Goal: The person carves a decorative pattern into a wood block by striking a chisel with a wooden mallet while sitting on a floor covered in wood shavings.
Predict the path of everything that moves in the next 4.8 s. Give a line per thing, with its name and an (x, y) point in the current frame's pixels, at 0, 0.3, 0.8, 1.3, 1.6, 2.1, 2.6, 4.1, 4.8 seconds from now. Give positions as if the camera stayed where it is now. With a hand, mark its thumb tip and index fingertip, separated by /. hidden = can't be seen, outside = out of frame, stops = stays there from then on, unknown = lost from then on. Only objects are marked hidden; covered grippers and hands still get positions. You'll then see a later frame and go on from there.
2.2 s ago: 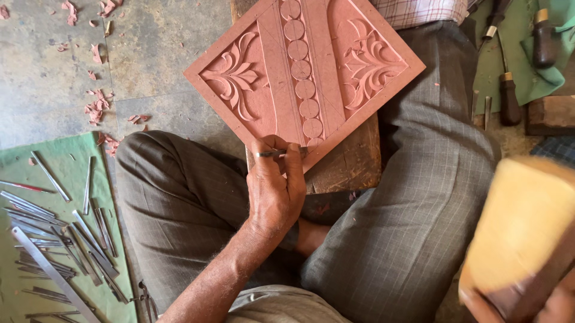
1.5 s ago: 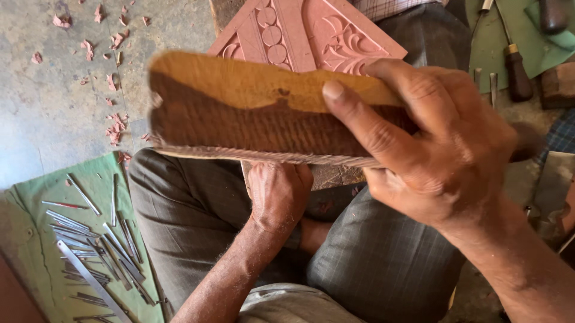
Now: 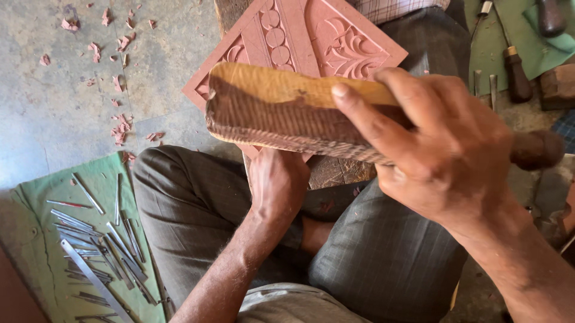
wooden mallet: (328, 115) (318, 104) (339, 109) (325, 110) (346, 107) (334, 109) (347, 113) (335, 121) (320, 127)
left hand: (294, 150)/(289, 143) (289, 156)/(282, 152) (292, 138)/(288, 133) (295, 139)/(289, 134) (294, 134)/(284, 118) (291, 139)/(285, 131) (296, 139)/(291, 126) (289, 145)/(292, 128) (299, 155)/(297, 150)
right hand: (380, 124)/(352, 98) (388, 128)/(372, 88) (378, 133)/(363, 88) (366, 122)/(348, 88) (398, 140)/(374, 85) (386, 136)/(370, 89) (397, 139)/(380, 95) (384, 145)/(362, 106) (363, 134)/(348, 111)

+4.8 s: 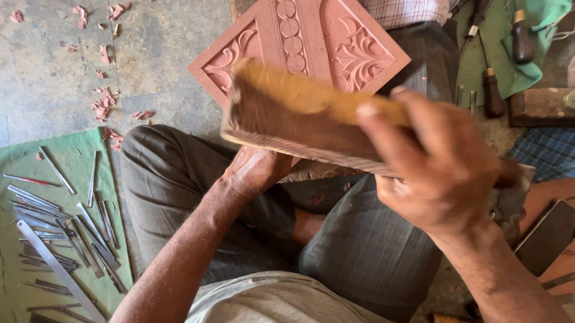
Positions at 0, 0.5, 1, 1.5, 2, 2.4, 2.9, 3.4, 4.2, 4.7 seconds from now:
wooden mallet: (334, 121) (406, 110) (381, 100) (329, 96) (339, 89) (333, 92) (321, 92) (324, 66) (339, 84) (334, 72)
small steel chisel: hidden (270, 128) (280, 118) hidden hidden hidden hidden hidden hidden hidden
left hand: (296, 149)/(294, 145) (286, 130)/(279, 121) (289, 130)/(286, 116) (292, 129)/(288, 127) (290, 133)/(282, 123) (291, 122)/(288, 120) (290, 126)/(287, 127) (288, 120)/(285, 101) (292, 112)/(291, 111) (292, 114)/(293, 100)
right hand: (372, 132)/(370, 106) (433, 152)/(467, 104) (413, 138)/(446, 91) (373, 116)/(371, 81) (381, 120)/(389, 74) (377, 112)/(372, 75) (377, 112)/(349, 76) (370, 99)/(400, 38) (393, 104)/(366, 62) (374, 109)/(399, 50)

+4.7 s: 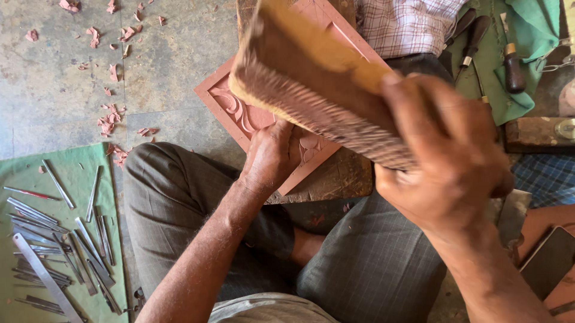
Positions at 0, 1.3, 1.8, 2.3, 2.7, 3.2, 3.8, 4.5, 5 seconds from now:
wooden mallet: (340, 94) (334, 129) (337, 116) (348, 118) (344, 128) (343, 133) (408, 141) (474, 172) (367, 105)
small steel chisel: hidden hidden hidden hidden hidden hidden (254, 140) (276, 136) hidden
left hand: (296, 131)/(297, 119) (285, 148)/(289, 144) (288, 151)/(290, 143) (287, 150)/(289, 137) (290, 148)/(291, 138) (286, 152)/(292, 146) (281, 144)/(282, 140) (292, 138)/(288, 131) (287, 140)/(287, 132)
right hand: (373, 128)/(397, 78) (384, 138)/(359, 113) (377, 147)/(402, 110) (387, 142)/(401, 106) (390, 139)/(381, 118) (389, 145)/(373, 119) (437, 172)/(463, 142) (447, 221)/(494, 170) (404, 149)/(436, 99)

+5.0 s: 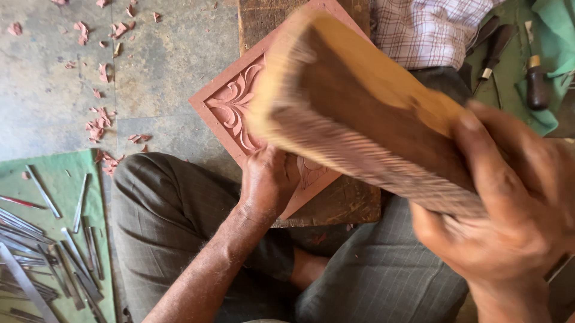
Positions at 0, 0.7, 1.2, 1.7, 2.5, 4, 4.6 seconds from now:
wooden mallet: (382, 121) (338, 114) (320, 111) (321, 104) (348, 99) (354, 115) (348, 124)
left hand: (290, 148)/(290, 140) (288, 147)/(283, 143) (287, 146)/(287, 148) (289, 135)/(287, 142) (294, 128)/(293, 123) (290, 144)/(291, 136) (285, 145)/(287, 141)
right hand: (419, 169)/(461, 122) (389, 130)/(385, 96) (380, 124)/(357, 100) (365, 124)/(351, 88) (391, 124)/(388, 81) (399, 147)/(418, 105) (381, 148)/(393, 111)

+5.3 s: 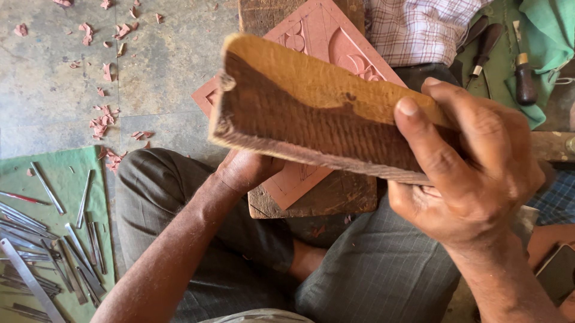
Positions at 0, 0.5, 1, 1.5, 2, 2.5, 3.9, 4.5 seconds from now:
wooden mallet: (341, 115) (356, 124) (346, 139) (520, 195) (455, 189) (323, 101) (337, 99) (345, 99)
small steel chisel: hidden hidden hidden (269, 127) (282, 123) hidden hidden hidden
left hand: (284, 146)/(287, 136) (286, 145)/(290, 136) (288, 145)/(293, 133) (289, 132)/(286, 126) (296, 132)/(293, 125) (295, 138)/(297, 124) (293, 135)/(304, 118) (295, 136)/(303, 122)
right hand: (379, 139)/(396, 104) (394, 144)/(406, 116) (386, 156)/(389, 134) (467, 243)/(527, 199) (453, 234)/(498, 185) (384, 116)/(358, 88) (387, 135)/(407, 96) (390, 140)/(420, 100)

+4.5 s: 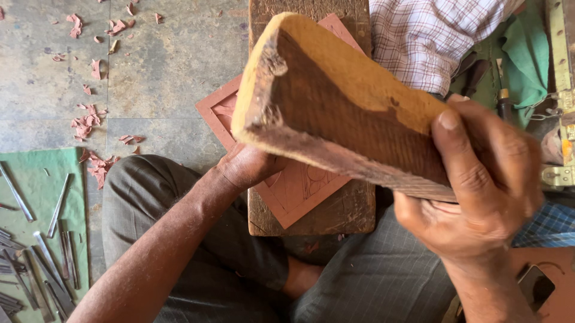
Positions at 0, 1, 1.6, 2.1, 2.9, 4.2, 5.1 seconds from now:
wooden mallet: (359, 115) (350, 140) (357, 133) (409, 120) (331, 105) (367, 78) (370, 96)
small steel chisel: hidden hidden hidden (264, 137) hidden (287, 109) (304, 98)
left hand: (292, 145)/(301, 132) (293, 147)/(302, 135) (291, 141)/(295, 136) (285, 137)/(279, 137) (290, 137)/(289, 134) (299, 125)/(294, 117) (310, 118)/(309, 111)
right hand: (396, 156)/(438, 123) (388, 155)/(394, 136) (392, 156)/(405, 132) (439, 164)/(482, 124) (395, 118)/(379, 92) (417, 118)/(438, 73) (411, 134)/(425, 92)

